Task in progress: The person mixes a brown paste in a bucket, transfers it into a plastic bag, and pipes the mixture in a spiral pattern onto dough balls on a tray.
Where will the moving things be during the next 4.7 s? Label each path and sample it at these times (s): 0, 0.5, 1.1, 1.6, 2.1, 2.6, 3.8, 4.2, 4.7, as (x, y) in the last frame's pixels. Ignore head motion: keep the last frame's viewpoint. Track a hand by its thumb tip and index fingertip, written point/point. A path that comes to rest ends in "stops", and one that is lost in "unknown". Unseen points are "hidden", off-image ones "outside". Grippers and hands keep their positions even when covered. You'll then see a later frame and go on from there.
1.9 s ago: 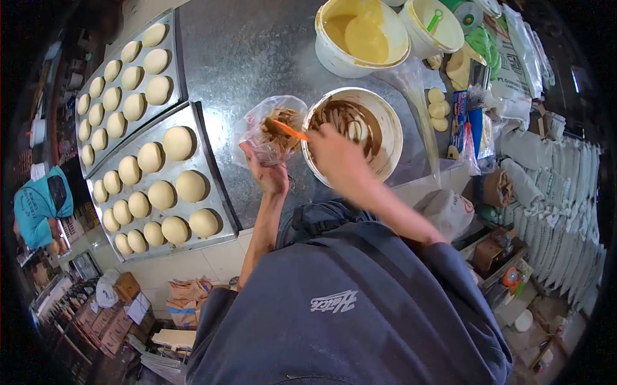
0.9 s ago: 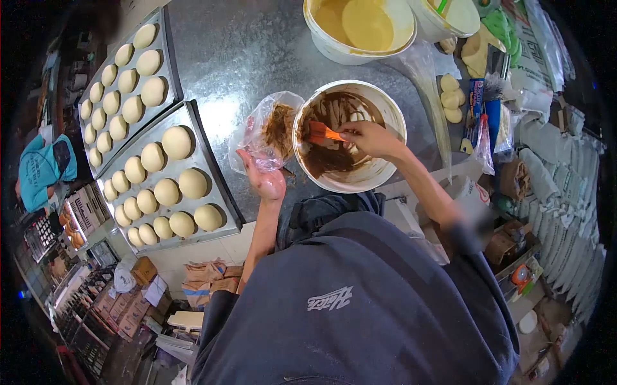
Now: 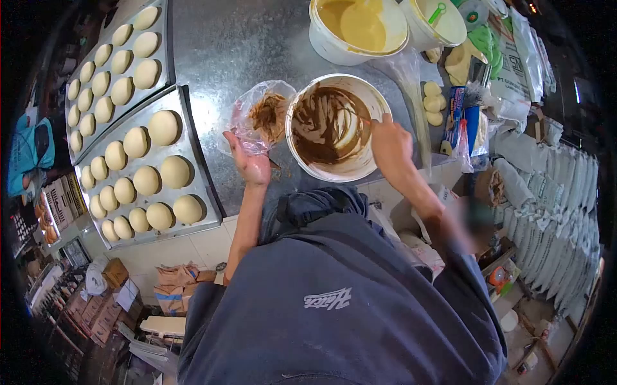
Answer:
orange spatula: (366, 120) (322, 140) (318, 132) (307, 157) (337, 153) (320, 144) (325, 146) (312, 146) (315, 151)
clear plastic piping bag of brown paste: (264, 116) (264, 117) (257, 121) (251, 119) (263, 122) (264, 120) (263, 117) (265, 116) (254, 117)
left hand: (225, 135)/(237, 109) (230, 139)/(240, 115) (225, 139)/(240, 114) (210, 137)/(225, 108) (228, 144)/(238, 116) (229, 144)/(239, 117) (219, 139)/(231, 111) (223, 136)/(232, 111) (199, 133)/(214, 104)
right hand: (376, 136)/(377, 133) (338, 136)/(336, 134) (340, 131)/(333, 130) (340, 176)/(331, 159) (350, 148)/(354, 147) (334, 135)/(331, 133) (342, 143)/(340, 139) (346, 138)/(336, 139) (351, 173)/(348, 162)

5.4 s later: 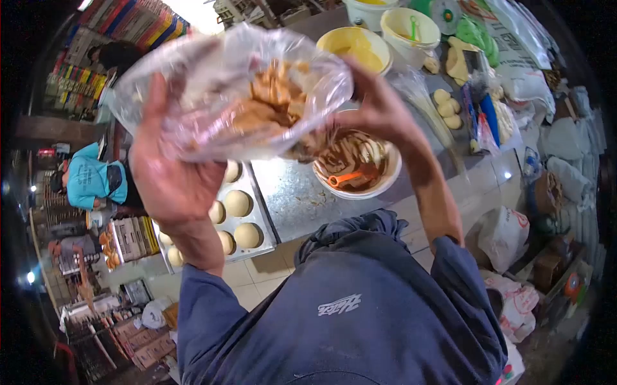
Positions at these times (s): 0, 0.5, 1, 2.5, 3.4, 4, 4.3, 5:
clear plastic piping bag of brown paste: (253, 98) (333, 92) (355, 77) (352, 100) (356, 100) (365, 83) (354, 118) (193, 231)
left hand: (151, 96)/(206, 59) (169, 5)/outside (232, 4)/(259, 3) (356, 75)/(357, 59) (354, 35)/(358, 29) (367, 67)/(372, 49) (385, 119)/(382, 85) (206, 251)/(198, 228)
right hand: (320, 131)/(315, 75) (407, 40)/(410, 11) (404, 53)/(420, 35) (358, 93)/(356, 81) (342, 139)/(352, 106) (342, 140)/(350, 118) (343, 141)/(351, 128) (185, 215)/(185, 217)

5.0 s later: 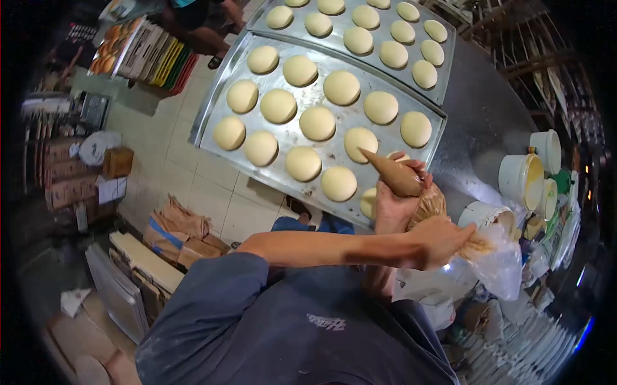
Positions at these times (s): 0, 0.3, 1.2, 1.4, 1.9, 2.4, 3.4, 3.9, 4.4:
clear plastic piping bag of brown paste: (429, 205) (404, 87) (375, 52) (374, 54) (379, 51) (378, 55) (369, 52) (362, 52) (421, 76)
left hand: (449, 255)/(464, 229) (452, 107)/(461, 60) (409, 47)/(422, 14) (407, 44)/(424, 17) (404, 48)/(424, 22) (399, 46)/(419, 20) (398, 40)/(416, 19) (389, 36)/(408, 14) (437, 57)/(461, 33)
right hand: (433, 176)/(427, 176) (408, 79)/(388, 78) (382, 61)/(363, 72) (386, 65)/(366, 73) (384, 59)/(368, 70) (385, 65)/(372, 76) (377, 61)/(362, 73) (371, 63)/(359, 70) (436, 89)/(419, 89)

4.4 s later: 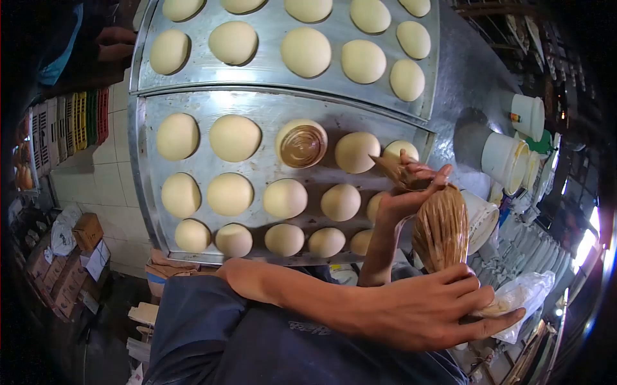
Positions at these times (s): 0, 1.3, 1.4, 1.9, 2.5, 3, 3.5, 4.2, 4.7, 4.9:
clear plastic piping bag of brown paste: (442, 226) (451, 201) (438, 203) (452, 198) (435, 206) (448, 197) (450, 190) (475, 213) stops
left hand: (468, 324)/(519, 300) (494, 271)/(528, 247) (495, 270)/(529, 246) (494, 267)/(525, 243) (490, 267)/(521, 242) (488, 268)/(521, 234) (489, 269)/(522, 244) (510, 272)/(538, 253) (516, 259)/(540, 243) (516, 259)/(539, 243)
right hand: (446, 175)/(422, 173) (444, 168)/(417, 181) (433, 168)/(408, 184) (443, 164)/(417, 175) (430, 167)/(409, 183) (435, 159)/(415, 172) (441, 151)/(420, 159) (469, 177)/(446, 187) stops

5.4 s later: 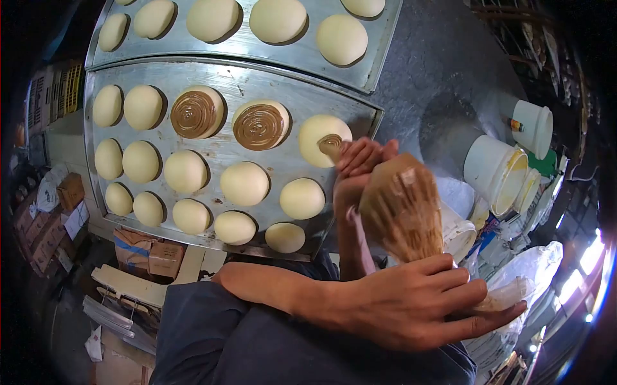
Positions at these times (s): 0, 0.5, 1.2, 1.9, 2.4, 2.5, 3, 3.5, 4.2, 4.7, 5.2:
clear plastic piping bag of brown paste: (403, 207) (419, 213) (414, 211) (377, 210) (384, 224) (407, 254) (288, 229) (284, 221) (71, 153) (72, 142) (82, 132)
left hand: (459, 326)/(510, 310) (456, 327)/(510, 310) (451, 324)/(504, 299) (445, 324)/(501, 295) (426, 355)/(489, 334) (434, 377)/(500, 366) (297, 334)/(316, 325) (290, 350)/(302, 350) (47, 256)/(44, 233) (38, 226)/(37, 209) (39, 222)/(37, 196)
right hand: (404, 157)/(368, 177) (422, 156)/(395, 169) (413, 154)/(386, 161) (398, 159)/(375, 164) (399, 162)/(373, 163) (424, 165)/(393, 159) (329, 173)/(279, 184) (323, 163)/(288, 154) (95, 106)/(95, 121) (89, 124)/(97, 127) (113, 112)/(109, 121)

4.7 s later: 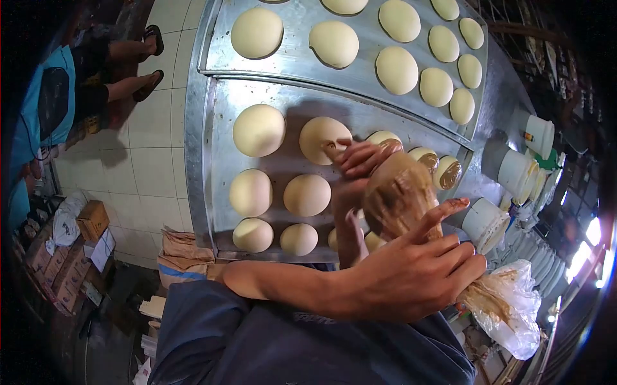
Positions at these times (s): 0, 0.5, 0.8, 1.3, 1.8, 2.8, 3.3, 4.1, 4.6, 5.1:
clear plastic piping bag of brown paste: (400, 197) (414, 189) (418, 187) (395, 183) (413, 193) (381, 193) (304, 175) (321, 164) (298, 168) (311, 177)
left hand: (455, 283)/(463, 267) (453, 280)/(469, 256) (452, 277)/(470, 252) (448, 269)/(465, 242) (444, 271)/(461, 247) (438, 322)/(455, 297) (363, 316)/(381, 282) (368, 304)/(384, 270) (371, 289)/(384, 252) (361, 281)/(371, 251)
right hand: (398, 177)/(361, 173) (413, 168)/(373, 168) (422, 161)/(384, 161) (400, 149)/(366, 151) (415, 162)/(384, 166) (383, 127)/(334, 154) (322, 132)/(287, 135) (336, 119)/(302, 131) (327, 113)/(301, 122) (329, 124)/(307, 128)

